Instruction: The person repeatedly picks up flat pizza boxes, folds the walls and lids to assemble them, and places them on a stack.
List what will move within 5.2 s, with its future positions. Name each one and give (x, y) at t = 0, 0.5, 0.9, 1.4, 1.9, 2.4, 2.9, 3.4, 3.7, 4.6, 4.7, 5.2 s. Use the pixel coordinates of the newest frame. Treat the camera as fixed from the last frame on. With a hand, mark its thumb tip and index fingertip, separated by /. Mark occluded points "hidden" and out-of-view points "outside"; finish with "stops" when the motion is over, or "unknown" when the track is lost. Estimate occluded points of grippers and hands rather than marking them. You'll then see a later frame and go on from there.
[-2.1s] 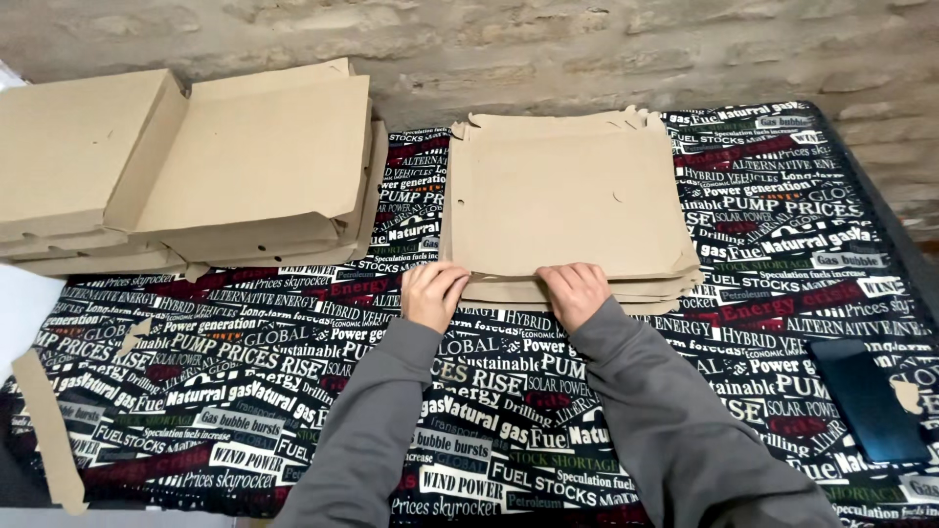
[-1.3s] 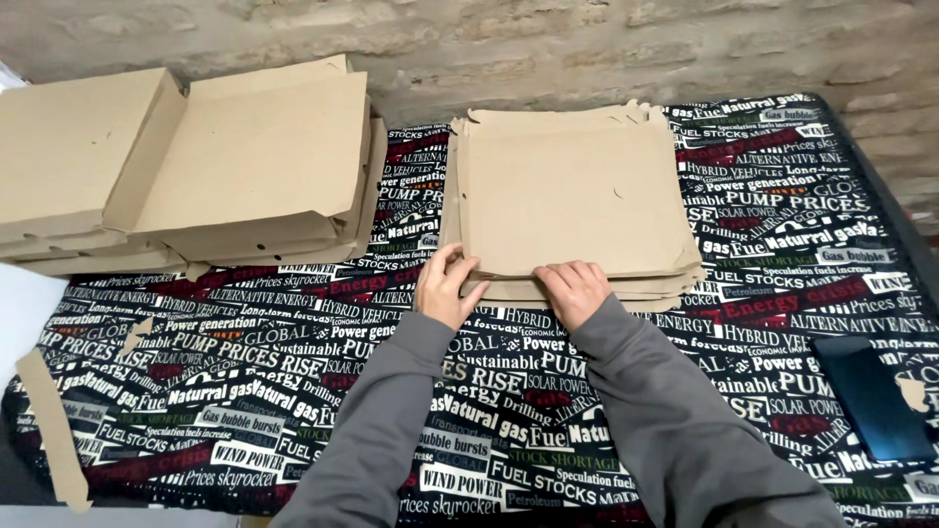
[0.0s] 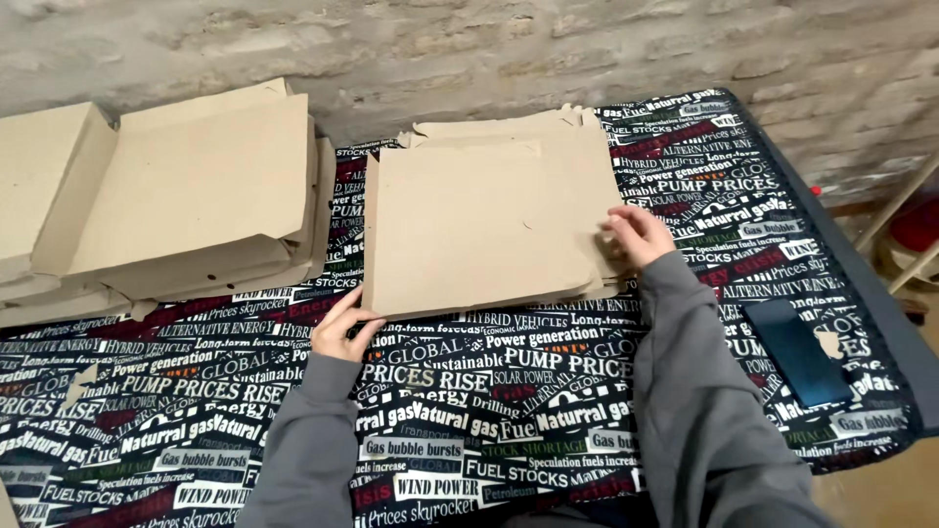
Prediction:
brown cardboard pizza box half: (477, 227) (502, 249) (511, 269) (494, 239) (488, 240) (484, 238) (491, 235) (492, 236) (491, 243) (485, 235) stops
left hand: (379, 322)/(376, 319) (392, 344)/(388, 344) (400, 352)/(396, 349) (406, 323)/(399, 320) (415, 326)/(404, 306) (411, 319)/(398, 318) (411, 324)/(391, 303) (487, 339)/(484, 326) (588, 341)/(585, 315) (591, 309)/(577, 291) (587, 314)/(570, 294) (271, 264)/(216, 208)
right hand: (608, 219)/(606, 212) (600, 229)/(608, 205) (602, 215)/(605, 199) (598, 247)/(596, 219) (557, 267)/(555, 246) (574, 253)/(575, 224) (580, 251)/(587, 215) (589, 290)/(580, 277) (587, 297)/(580, 280) (579, 274)/(583, 281) (580, 274)/(577, 275) (593, 255)/(586, 245)

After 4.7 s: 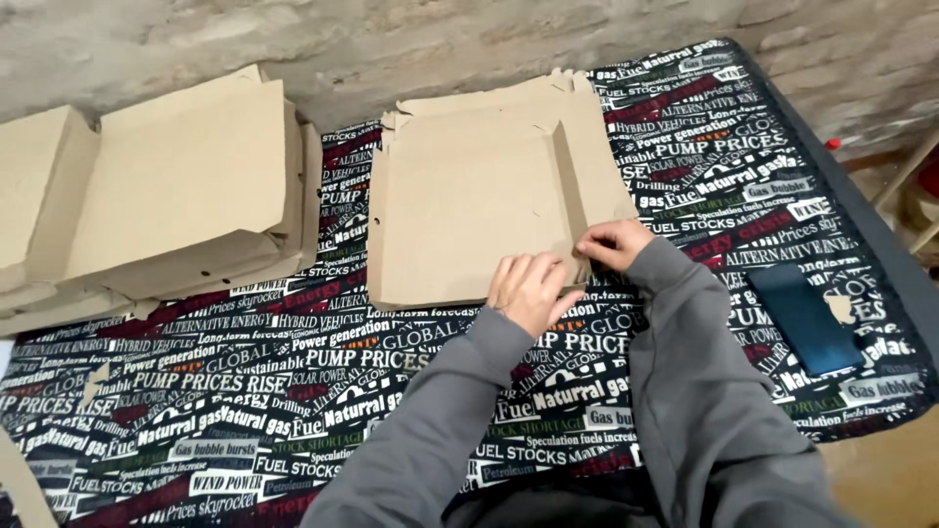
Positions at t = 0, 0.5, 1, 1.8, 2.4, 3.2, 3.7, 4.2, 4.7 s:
brown cardboard pizza box half: (477, 214) (479, 215) (476, 216) (485, 269) hidden hidden hidden hidden hidden
brown cardboard pizza box half: (176, 177) (176, 177) (177, 172) (431, 147) (489, 188) (488, 213) (482, 201) (441, 191) (157, 178)
left hand: (585, 291)/(566, 271) (262, 258)/(198, 206) (235, 220)/(243, 214) (273, 233)/(277, 251) (402, 275)/(386, 271) (363, 287)/(351, 275) (388, 281)/(366, 264) (327, 295)/(310, 273) (22, 294)/(19, 289)
right hand: (579, 249)/(577, 251) (592, 229)/(585, 218) (599, 220)/(594, 207) (647, 202)/(613, 159) (593, 226)/(608, 217) (575, 237)/(580, 229) (578, 233)/(592, 213) (551, 269)/(553, 211) (542, 293)/(526, 261)

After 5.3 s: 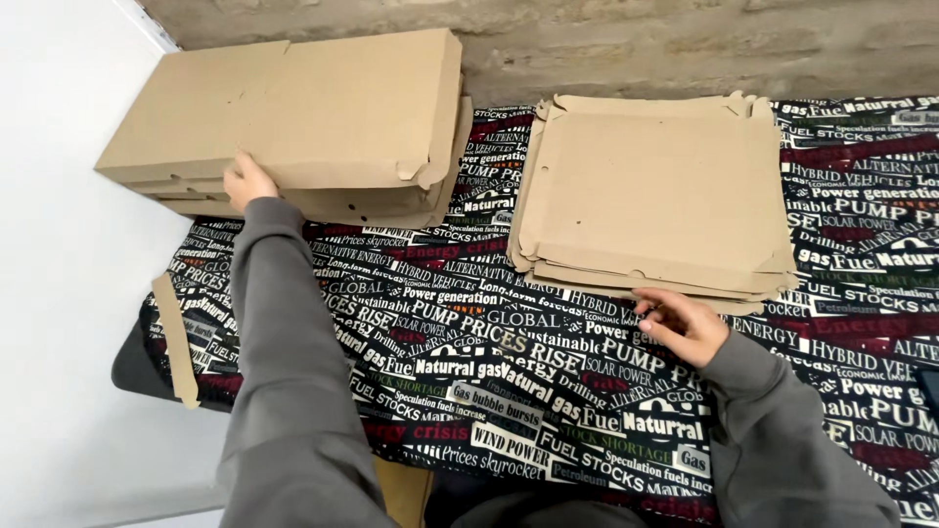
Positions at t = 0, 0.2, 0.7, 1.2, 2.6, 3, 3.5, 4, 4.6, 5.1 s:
left hand: (238, 149)/(230, 165) (239, 147)/(231, 167) (256, 141)/(208, 171) (434, 166)/(400, 131) (392, 161)/(399, 133) (438, 185)/(416, 149) (425, 176)/(415, 143) (428, 173)/(422, 147) (431, 162)/(423, 139) (431, 176)/(421, 153)

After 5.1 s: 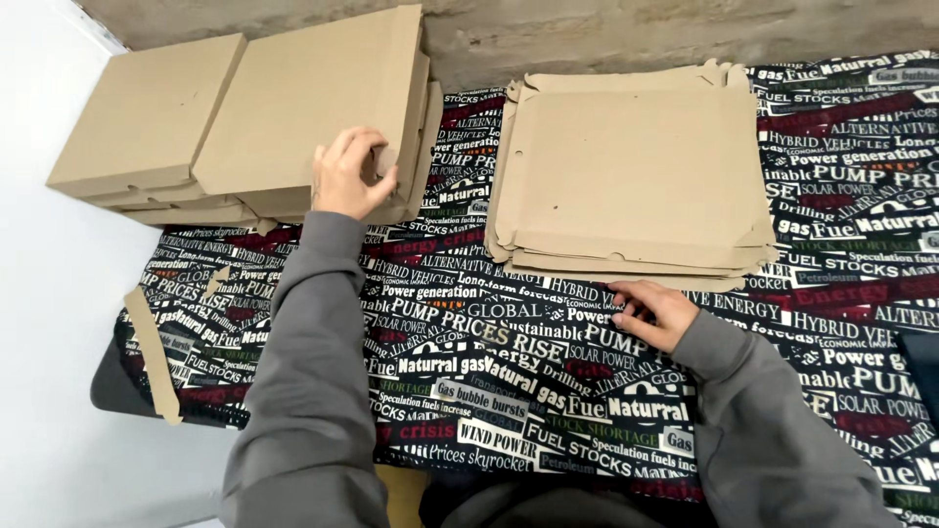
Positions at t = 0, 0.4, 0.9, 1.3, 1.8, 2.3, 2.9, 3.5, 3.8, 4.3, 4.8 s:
brown cardboard pizza box half with holes: (634, 169) (634, 169) (640, 170) (636, 165) (631, 168) (624, 195) (613, 190) (615, 230) (587, 189) stops
left hand: (398, 169)/(386, 145) (382, 168)/(385, 144) (530, 251)/(527, 224) (532, 229)/(532, 229) (536, 230)/(539, 226) (520, 283)/(522, 276) (542, 285)/(536, 277) (487, 281)/(481, 250) (495, 271)/(484, 266) (470, 277)/(469, 270) (495, 280)/(497, 275)
right hand: (619, 318)/(612, 285) (616, 318)/(610, 287) (619, 312)/(613, 282) (629, 296)/(627, 265) (653, 275)/(668, 233) (649, 272)/(665, 270) (633, 283)/(643, 279) (745, 235)/(742, 243) (763, 238)/(795, 199) (667, 283)/(673, 277) (669, 282)/(675, 280)

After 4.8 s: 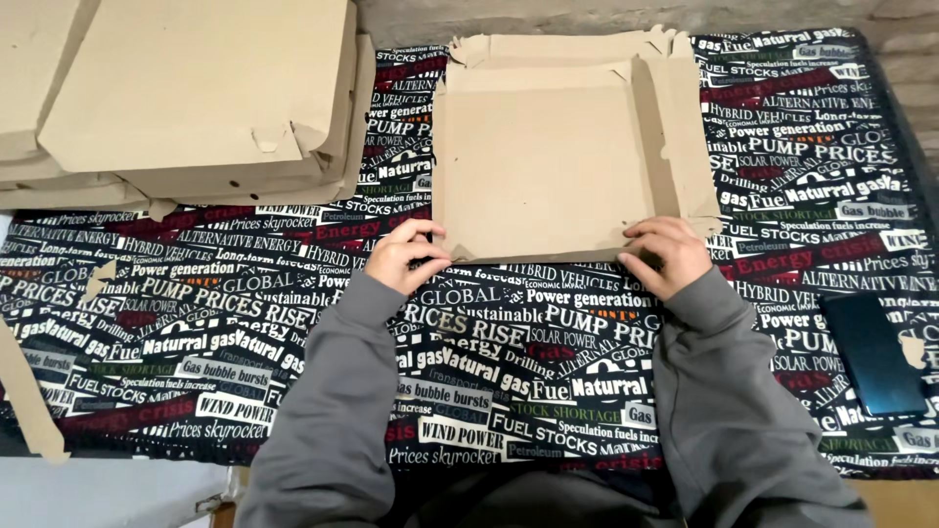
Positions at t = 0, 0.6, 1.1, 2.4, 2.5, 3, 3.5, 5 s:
brown cardboard pizza box half with holes: (546, 164) (546, 166) (546, 164) (537, 308) (538, 310) (541, 311) (538, 308) (180, 43)
brown cardboard pizza box half: hidden hidden hidden (582, 104) (582, 104) (582, 104) (582, 104) (580, 133)
left hand: (448, 260)/(449, 255) (454, 268)/(454, 262) (461, 258)/(462, 253) (413, 410)/(412, 403) (417, 407)/(417, 404) (415, 409)/(416, 406) (402, 409)/(405, 402) (461, 229)/(454, 210)
right hand: (622, 254)/(627, 252) (621, 256)/(629, 253) (619, 258)/(626, 255) (683, 205)/(672, 194) (689, 203)/(669, 199) (694, 203)/(659, 192) (738, 197)/(687, 177) (620, 242)/(618, 222)

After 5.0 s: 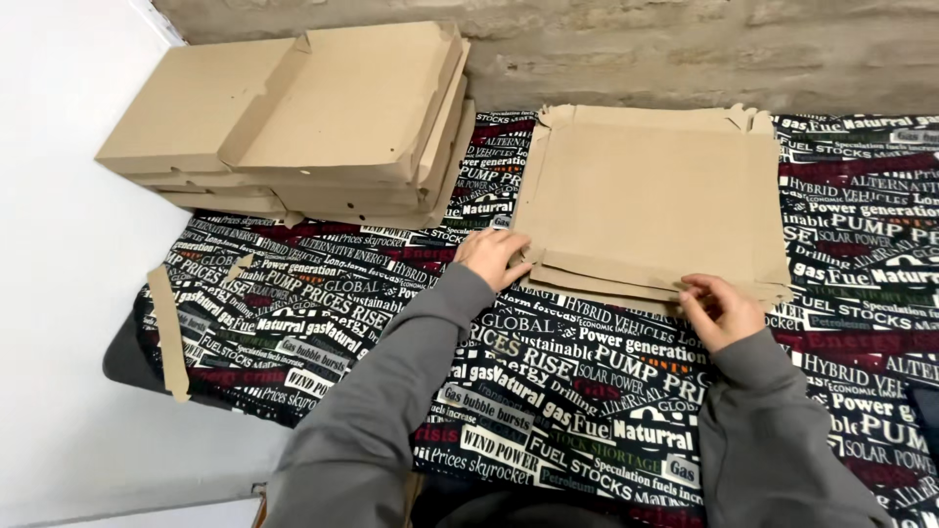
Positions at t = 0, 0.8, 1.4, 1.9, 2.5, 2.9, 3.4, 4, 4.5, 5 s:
brown cardboard pizza box half: (653, 194) (663, 219) (658, 220) (645, 221) (648, 220) (637, 249) (604, 360) (603, 363) (605, 353) (604, 231)
left hand: (530, 266)/(526, 249) (525, 257)/(537, 259) (560, 295)/(566, 292) (566, 303)/(562, 297) (559, 293)/(552, 288) (499, 313)/(498, 314) (460, 417)/(462, 410) (476, 427)/(475, 419) (472, 421)/(474, 414) (501, 309)/(498, 308)
right hand: (684, 299)/(684, 280) (674, 311)/(679, 291) (674, 296)/(682, 297) (654, 305)/(661, 304) (677, 294)/(685, 280) (830, 269)/(833, 263) (785, 272)/(781, 260) (769, 276)/(745, 274) (812, 271)/(770, 251) (752, 275)/(732, 261)

